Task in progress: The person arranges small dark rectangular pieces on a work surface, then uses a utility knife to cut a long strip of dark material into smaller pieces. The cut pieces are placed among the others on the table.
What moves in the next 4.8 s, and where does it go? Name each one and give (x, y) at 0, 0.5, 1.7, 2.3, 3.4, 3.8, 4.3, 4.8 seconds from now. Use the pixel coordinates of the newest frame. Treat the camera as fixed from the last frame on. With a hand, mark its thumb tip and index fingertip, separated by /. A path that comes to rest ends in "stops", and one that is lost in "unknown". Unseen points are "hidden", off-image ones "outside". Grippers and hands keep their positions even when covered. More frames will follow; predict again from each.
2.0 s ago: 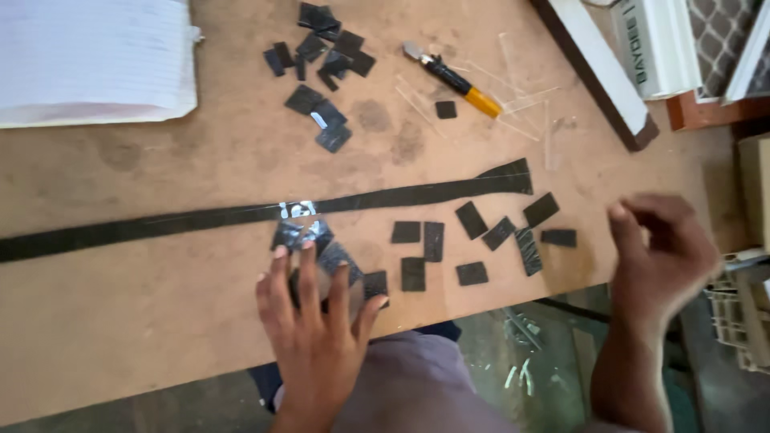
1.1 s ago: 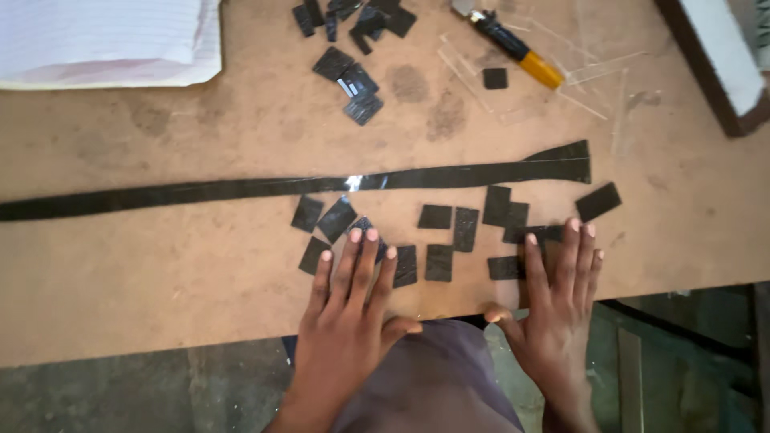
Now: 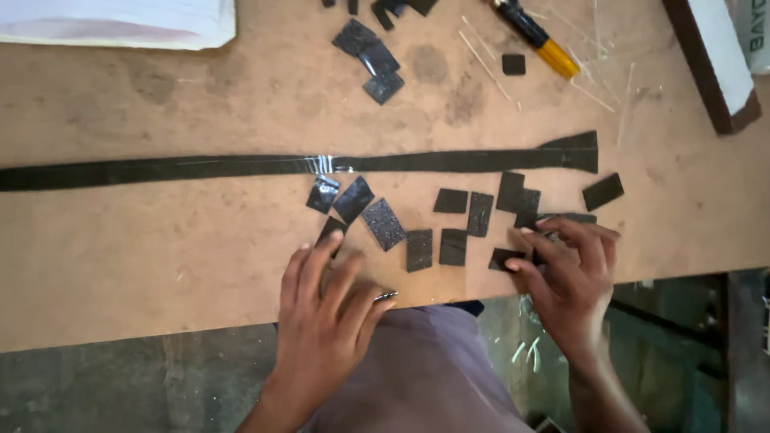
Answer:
small dark rectangular tile: (332, 233) (332, 233) (332, 233) (298, 264) (306, 278) stops
larger dark rectangular tile: (383, 224) (383, 224) (383, 224) (333, 283) (369, 244) stops
small dark rectangular tile: (419, 250) (424, 281) (415, 272) (415, 272) (405, 271) (407, 275) (413, 293) (413, 293)
narrow dark rectangular tile: (479, 214) (479, 214) (479, 214) (479, 214) (470, 271) (475, 250) stops
narrow dark ribbed tile: (541, 247) (541, 250) (541, 250) (541, 250) (541, 250) (551, 244) (545, 308) (582, 246)
small dark rectangular tile: (505, 260) (511, 288) stops
left hand: (393, 304)/(373, 286) (394, 284)/(379, 235) (354, 270)/(329, 230) (304, 287)/(292, 266) (439, 352)/(427, 296) (456, 343)/(442, 289) (462, 343)/(445, 288) (467, 347)/(444, 288)
right hand: (505, 267)/(521, 241) (417, 316)/(426, 276) (405, 327)/(425, 240) (351, 326)/(333, 298) (460, 315)/(468, 281) (523, 257)/(535, 232) (530, 330)/(546, 301) (554, 299)/(591, 247)

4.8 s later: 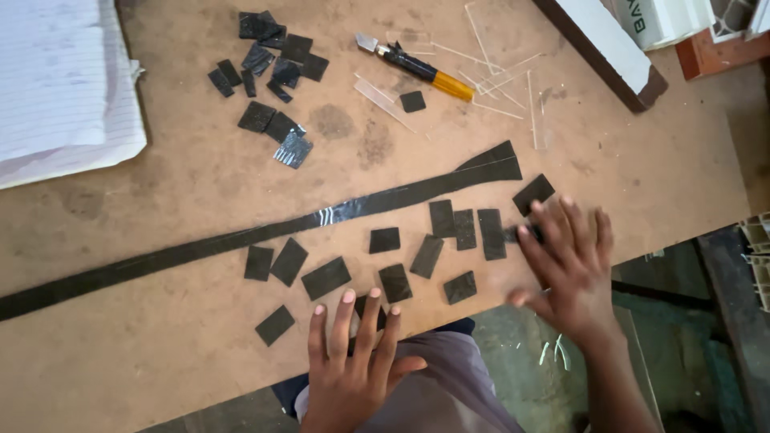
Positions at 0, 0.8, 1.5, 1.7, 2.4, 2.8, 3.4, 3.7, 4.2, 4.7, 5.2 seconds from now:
glass cutter with yellow and black handle: (416, 67) (416, 67) (416, 67) (416, 67) (416, 67) (416, 67) (416, 67) (416, 67) (416, 67) (385, 45) (444, 259)
small dark rectangular tile: (369, 310) (369, 310) (369, 310) (369, 310) (369, 310) (350, 310) (337, 318) (329, 323) (318, 330) stops
dark rectangular tile: (442, 218) (442, 218) (442, 218) (442, 218) (442, 218) (442, 218) (442, 218) (442, 218) (432, 216) (416, 241) (416, 241)
small dark rectangular tile: (464, 229) (464, 229) (505, 304) (494, 257) (436, 250) stops
narrow dark ribbed tile: (523, 232) (515, 252) stops
narrow dark rectangular tile: (491, 233) (490, 227) (483, 254) stops
left hand: (422, 359)/(391, 307) (420, 351)/(386, 298) (458, 387)/(464, 356) (384, 387)/(387, 368) (332, 331)/(323, 310) (335, 324)/(328, 303) (340, 374)/(342, 349) (351, 362)/(349, 337) (316, 356)/(294, 310) (334, 339)/(326, 301) (334, 374)/(297, 349)
right hand: (507, 290)/(528, 233) (464, 318)/(469, 245) (507, 301)/(523, 283) (508, 274)/(527, 255) (464, 315)/(481, 283) (339, 391)/(327, 321) (375, 375)/(363, 280) (372, 368)/(363, 276) (378, 373)/(369, 262) (388, 86)/(393, 43) (426, 272)/(423, 253)

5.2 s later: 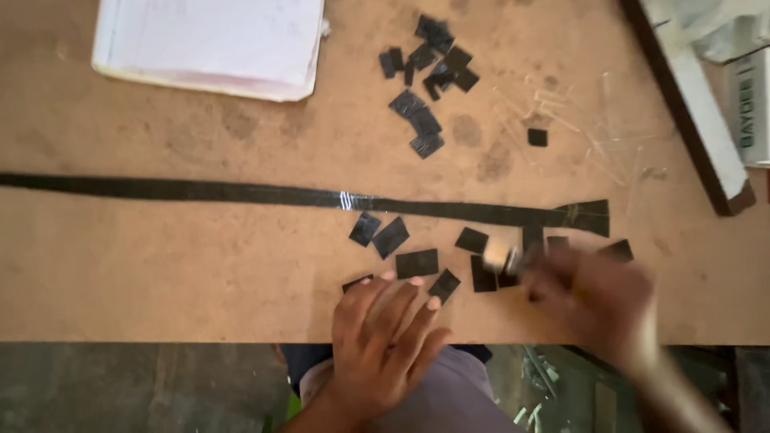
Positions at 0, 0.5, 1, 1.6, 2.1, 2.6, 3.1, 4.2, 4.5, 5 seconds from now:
glass cutter with yellow and black handle: (535, 269) (526, 382) (547, 362) (534, 365) (530, 351) (531, 362) (552, 358) (531, 336) (530, 335) (524, 346)
left hand: (452, 329)/(438, 296) (441, 348)/(450, 343) (456, 344)/(468, 338) (476, 354)/(471, 342) (465, 332)/(464, 322) (480, 368)/(477, 339) (475, 350)/(455, 307) (461, 319)/(445, 296) stops
right hand: (529, 271)/(529, 256) (564, 389)/(524, 347) (553, 369)/(518, 337) (511, 375)/(511, 346) (519, 367)/(511, 341) (514, 374)/(510, 347) (522, 360)/(519, 333) (505, 322)/(512, 306) (502, 321)/(509, 306) (505, 328)/(506, 315)

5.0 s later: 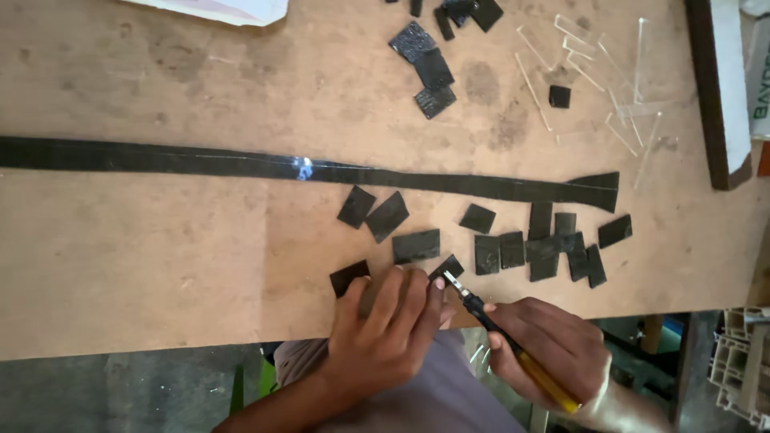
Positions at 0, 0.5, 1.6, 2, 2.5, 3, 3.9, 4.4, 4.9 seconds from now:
glass cutter with yellow and black handle: (510, 340) (486, 357) (477, 326) (486, 342) (496, 310) (468, 307) (488, 320) (422, 342) (414, 335)
larger dark rectangular tile: (416, 245) (423, 245) (423, 259) (418, 259) (414, 259) (413, 256) (430, 203) stops
left hand: (445, 308)/(428, 286) (407, 286)/(398, 246) (414, 292)/(394, 264) (410, 290)/(391, 262) (416, 287)/(379, 258) (412, 283)/(379, 251) (351, 289)/(328, 267) (357, 296)/(331, 278) (354, 294)/(331, 277)
right hand: (495, 324)/(498, 310) (476, 343)/(479, 329) (457, 309)/(463, 293) (464, 322)/(467, 303) (474, 314)/(482, 298) (446, 305)/(446, 276) (471, 316)/(472, 293) (401, 328)/(403, 308) (393, 322)/(394, 299)

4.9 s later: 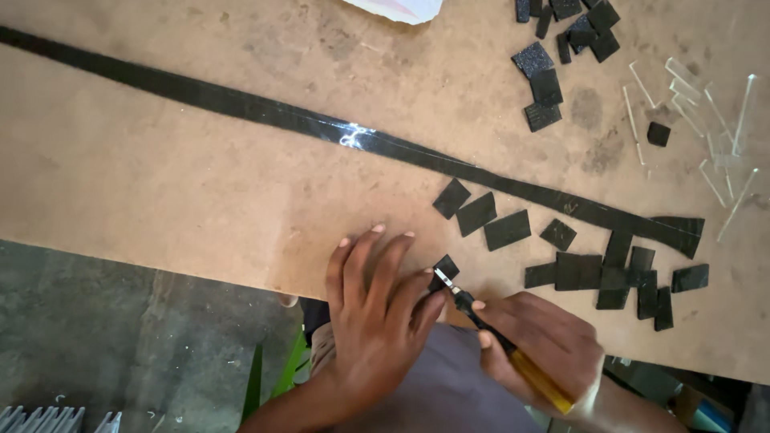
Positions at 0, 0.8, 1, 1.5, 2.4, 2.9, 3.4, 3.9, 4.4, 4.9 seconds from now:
glass cutter with yellow and black handle: (503, 340) (554, 300) (572, 296) (542, 279) (543, 311) (533, 249) (518, 237) (738, 301) (668, 352) (659, 336)
small dark squarish tile: (451, 198) (451, 198) (451, 198) (451, 198) (451, 198) (461, 190) (457, 186) (469, 192) (482, 198) (489, 195)
dark slanted rectangular tile: (476, 214) (476, 214) (487, 218) (483, 222) (483, 222) (465, 232) (465, 232) (465, 232) hidden hidden
small dark rectangular tile: (443, 272) (383, 232) stops
left hand: (440, 294)/(424, 273) (443, 257)/(437, 229) (477, 251)/(468, 216) (477, 253)/(465, 226) (467, 250)/(464, 224) (456, 214)/(439, 190) (444, 209)/(438, 188) (491, 238)/(484, 210) (500, 245)/(497, 223) (523, 279)/(516, 252)
right hand: (481, 325)/(487, 303) (540, 300)/(544, 278) (549, 279)/(557, 258) (523, 270)/(527, 248) (524, 298)/(528, 268) (516, 248)/(521, 213) (495, 233)/(497, 205) (698, 295)/(679, 259) (651, 337)/(657, 309) (638, 319)/(646, 293)

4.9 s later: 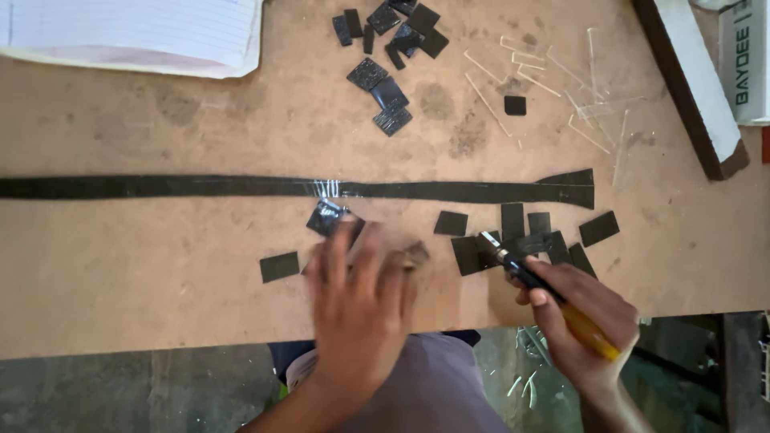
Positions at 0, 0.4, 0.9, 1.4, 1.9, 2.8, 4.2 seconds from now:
glass cutter with yellow and black handle: (550, 296) (551, 295) (491, 301) (484, 313) (570, 296) (490, 302) (536, 309)
small dark rectangular tile: (413, 256) (406, 247) (396, 231) (396, 231) (396, 231) hidden hidden
small dark rectangular tile: (466, 255) (466, 255) (466, 255) (466, 255) (480, 254) (442, 247) hidden
small dark rectangular tile: (451, 223) (455, 226) (434, 250) (433, 245) hidden hidden hidden
narrow dark rectangular tile: (493, 244) (493, 244) (493, 244) (493, 244) (493, 244) (493, 244) (472, 248)
left hand: (412, 275)/(395, 252) (450, 241)/(445, 210) (435, 265)/(418, 240) (430, 268)/(415, 244) (474, 284)/(456, 234) (438, 270)/(422, 244) (463, 266)/(453, 238)
right hand: (529, 285)/(530, 257) (534, 279)/(539, 255) (476, 290)/(478, 269) (469, 298)/(467, 275) (561, 289)/(578, 256) (471, 290)/(480, 279) (519, 294)/(531, 286)

